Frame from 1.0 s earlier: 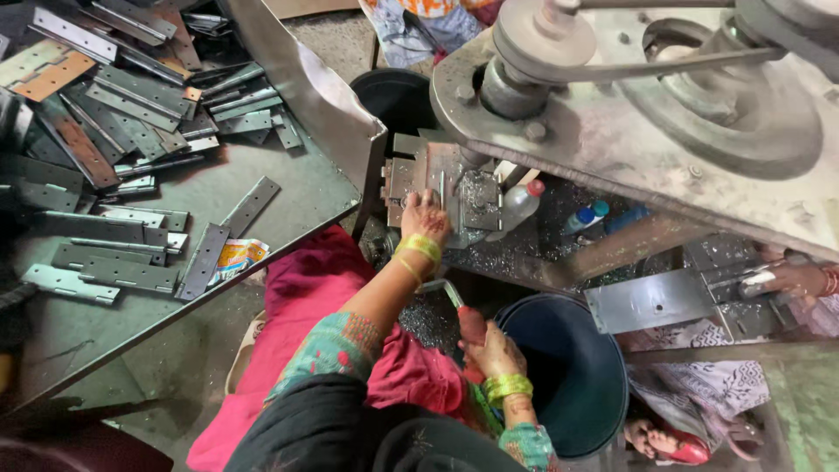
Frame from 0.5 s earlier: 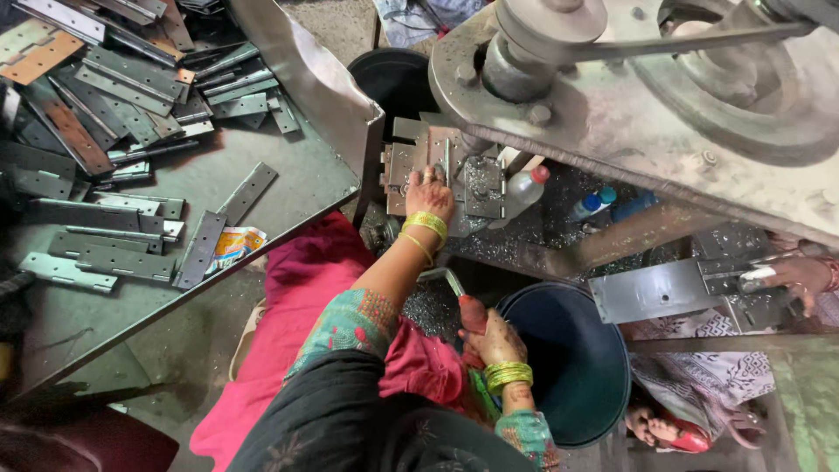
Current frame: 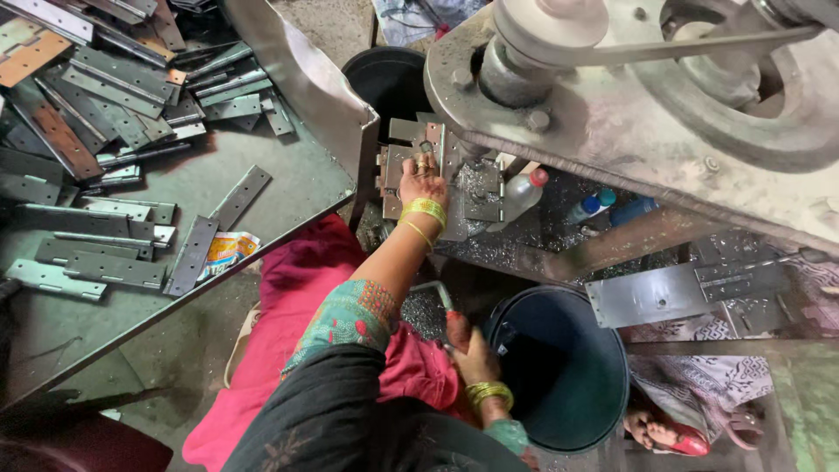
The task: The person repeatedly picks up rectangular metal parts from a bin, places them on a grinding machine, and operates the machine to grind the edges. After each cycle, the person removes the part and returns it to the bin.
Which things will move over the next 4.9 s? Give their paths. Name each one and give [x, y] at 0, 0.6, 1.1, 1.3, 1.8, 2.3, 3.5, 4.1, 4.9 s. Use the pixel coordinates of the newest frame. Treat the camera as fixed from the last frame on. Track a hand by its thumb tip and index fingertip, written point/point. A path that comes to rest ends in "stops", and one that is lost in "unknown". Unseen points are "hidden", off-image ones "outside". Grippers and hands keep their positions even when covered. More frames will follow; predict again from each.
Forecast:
steel hinge: [239, 199] [243, 195] [249, 190] [254, 181] [398, 254] [432, 264] [439, 182] [441, 163] [446, 234]
machine lever with red grip: [455, 325] [465, 316] [470, 315] [470, 313] hidden hidden [459, 322] [455, 325] [460, 314]
left hand: [438, 178]/[434, 166] [245, 198]/[238, 193] [256, 189]/[256, 191] [249, 177]/[251, 181] [390, 263]/[392, 233] [419, 252]/[419, 240] [437, 205]/[428, 211] [439, 206]/[439, 194] [430, 250]/[441, 238]
right hand: [448, 342]/[472, 325] [456, 336]/[473, 324] [458, 334]/[476, 324] [462, 333]/[479, 320] [407, 301]/[427, 257] [455, 294]/[459, 272] [452, 336]/[477, 319] stops

